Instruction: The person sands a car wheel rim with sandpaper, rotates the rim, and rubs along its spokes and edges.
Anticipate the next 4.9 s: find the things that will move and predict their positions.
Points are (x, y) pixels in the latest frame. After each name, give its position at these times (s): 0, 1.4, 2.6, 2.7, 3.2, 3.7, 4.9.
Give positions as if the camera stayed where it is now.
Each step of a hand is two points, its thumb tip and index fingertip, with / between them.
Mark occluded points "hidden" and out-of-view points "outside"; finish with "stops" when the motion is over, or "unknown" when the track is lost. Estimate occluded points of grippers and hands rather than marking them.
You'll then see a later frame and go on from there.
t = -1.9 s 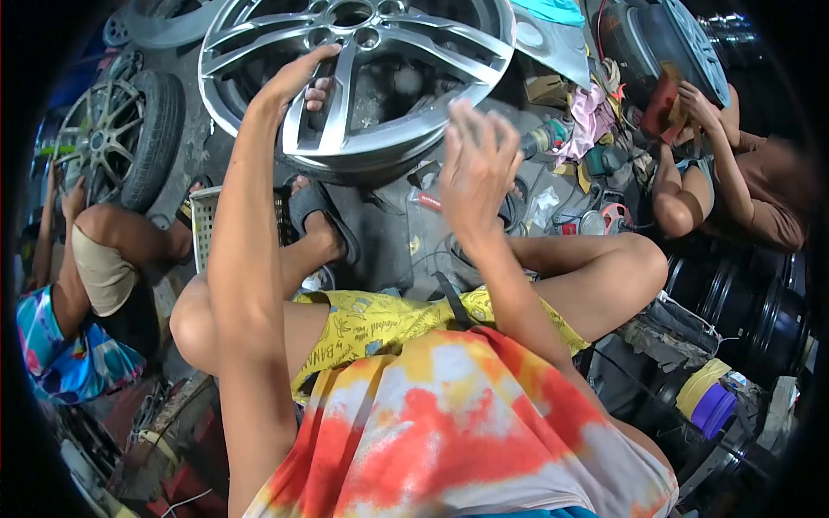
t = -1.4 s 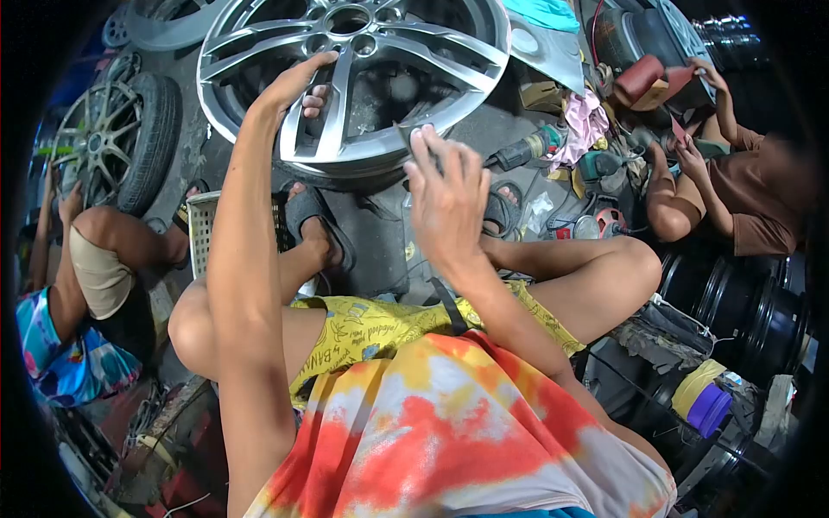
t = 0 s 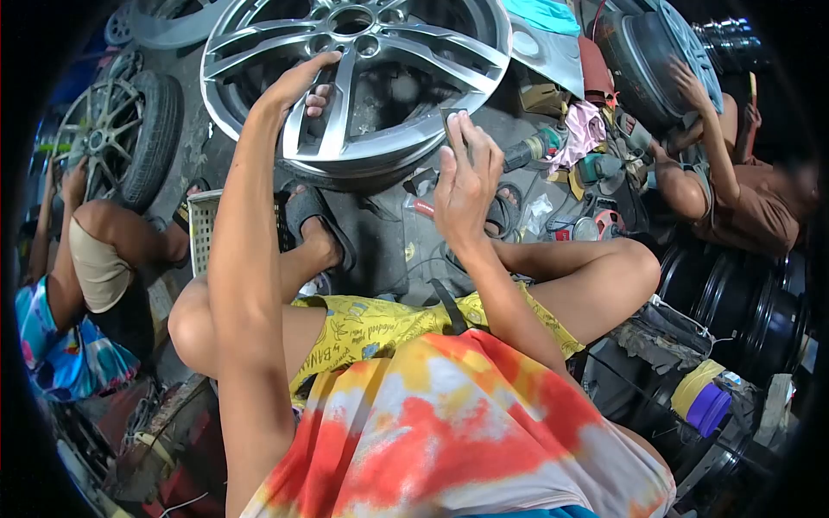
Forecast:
dark folded sandpaper piece: (455, 126) (473, 118) (442, 131) (452, 134) (444, 129) (448, 133) (394, 197)
silver double-spoke wheel rim: (355, 52) (355, 53) (357, 51) (356, 53) (354, 52) (357, 52) (408, 51)
left hand: (342, 47)/(338, 73) (341, 48)/(342, 71) (341, 51)/(340, 68) (341, 52)/(339, 69) (343, 49)/(340, 70) (341, 52)/(341, 70) (443, 142)/(396, 117)
right hand: (447, 147)/(454, 119) (458, 133)/(467, 103) (443, 155)/(444, 124) (452, 148)/(454, 116) (453, 142)/(454, 114) (447, 146)/(451, 118) (398, 208)/(399, 206)

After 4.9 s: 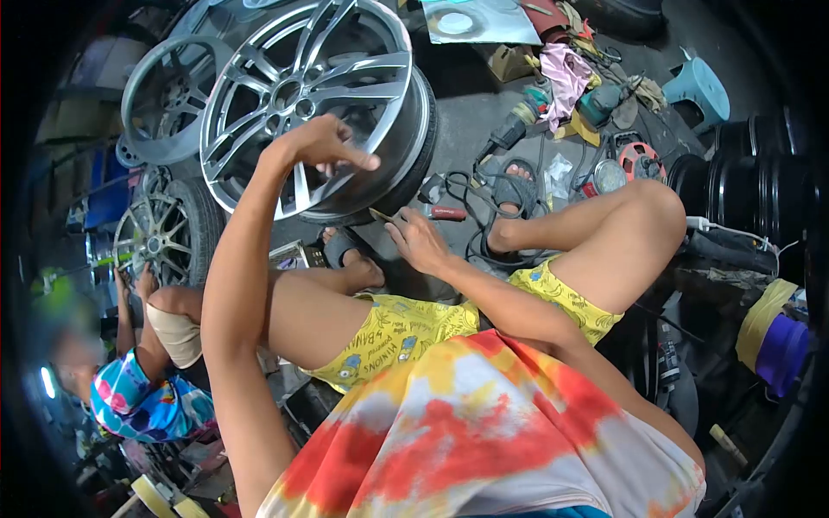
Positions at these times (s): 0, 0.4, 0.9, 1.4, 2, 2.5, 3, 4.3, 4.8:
dark folded sandpaper piece: (385, 218) (401, 210) (403, 213) (412, 204) (443, 171) (450, 142) (417, 116) (398, 135) (410, 116)
silver double-spoke wheel rim: (311, 109) (297, 113) (291, 113) (287, 117) (288, 125) stops
left hand: (377, 160)/(335, 158) (402, 106)/(370, 132) (369, 147)/(355, 150) (389, 116)/(374, 126) (364, 155)/(365, 145) (370, 152)/(358, 153) (381, 129)/(373, 135) (367, 156)/(357, 153) (363, 166)/(355, 155)
right hand: (390, 225)/(394, 223) (404, 216)/(409, 216) (406, 214)/(409, 214) (411, 207)/(415, 211) (435, 173)/(438, 159) (431, 133)/(434, 135) (393, 105)/(403, 112) (373, 129)/(397, 132) (389, 107)/(405, 120)

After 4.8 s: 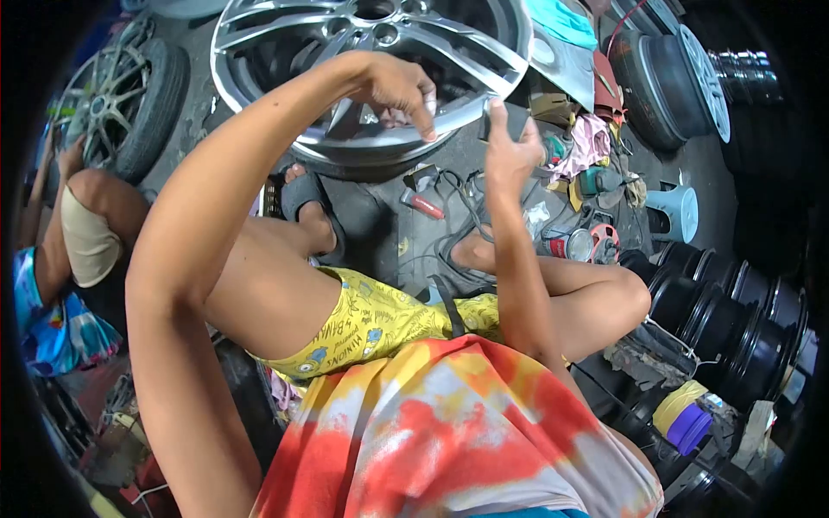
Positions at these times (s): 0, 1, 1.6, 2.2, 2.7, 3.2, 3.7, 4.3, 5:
dark folded sandpaper piece: (505, 123) (420, 156) (463, 129) (462, 134) (464, 140) (494, 109) (494, 105) (454, 171) (551, 110)
left hand: (435, 141)/(421, 121) (400, 145)/(407, 120) (382, 132)/(394, 114) (384, 130)/(392, 113) (391, 132)/(391, 114) (389, 137)/(390, 116) (399, 143)/(388, 115) (469, 160)/(470, 95) (430, 243)/(427, 195)
right hand: (495, 102)/(493, 122) (405, 138)/(398, 140) (452, 111)/(441, 123) (451, 114)/(441, 123) (452, 122)/(452, 130) (499, 95)/(474, 115) (502, 91)/(475, 100) (448, 158)/(448, 172) (576, 140)/(565, 130)

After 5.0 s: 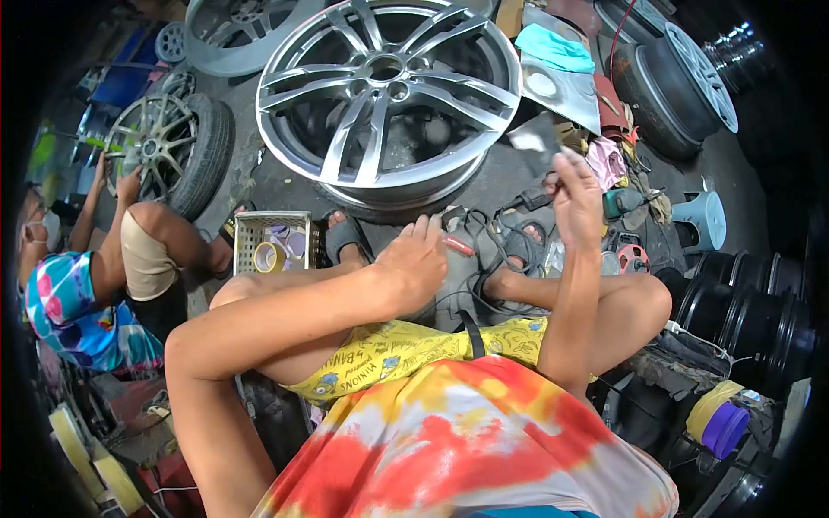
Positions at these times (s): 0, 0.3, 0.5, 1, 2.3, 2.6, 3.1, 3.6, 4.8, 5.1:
dark folded sandpaper piece: (535, 136) (501, 179) (530, 144) (503, 125) (512, 131) (480, 124) (499, 126) (507, 103) (380, 172) (378, 179)
left hand: (446, 267)/(440, 226) (428, 286)/(411, 264) (447, 245)/(450, 188) (477, 200)/(483, 154) (408, 281)/(389, 267) (409, 290)/(396, 273) (365, 261)/(370, 255) (384, 275)/(386, 269) (388, 294)/(388, 285) (388, 297)/(386, 289)
right hand: (561, 157)/(551, 151) (513, 178)/(512, 180) (539, 149)/(540, 149) (488, 132)/(507, 131) (508, 133)/(505, 119) (485, 134)/(472, 120) (505, 134)/(497, 122) (510, 108)/(497, 90) (389, 175)/(371, 171) (392, 179)/(373, 174)

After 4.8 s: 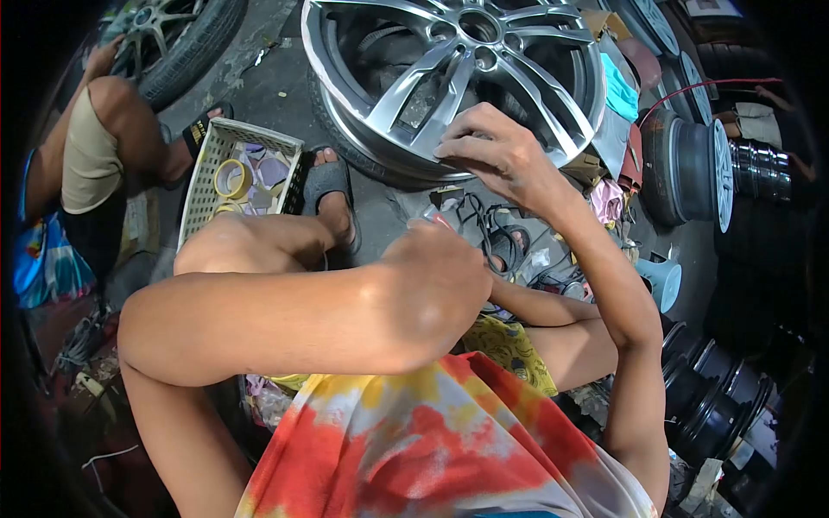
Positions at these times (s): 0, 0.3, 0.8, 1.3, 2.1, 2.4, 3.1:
dark folded sandpaper piece: (456, 153) (451, 160) (446, 162) (454, 156) (495, 147) (466, 144) (477, 147)
right hand: (463, 160)/(448, 148) (466, 167)/(451, 153) (460, 169)/(442, 154) (469, 166)/(449, 144) (505, 161)/(500, 146) (482, 147)/(467, 140) (481, 146)/(474, 135)

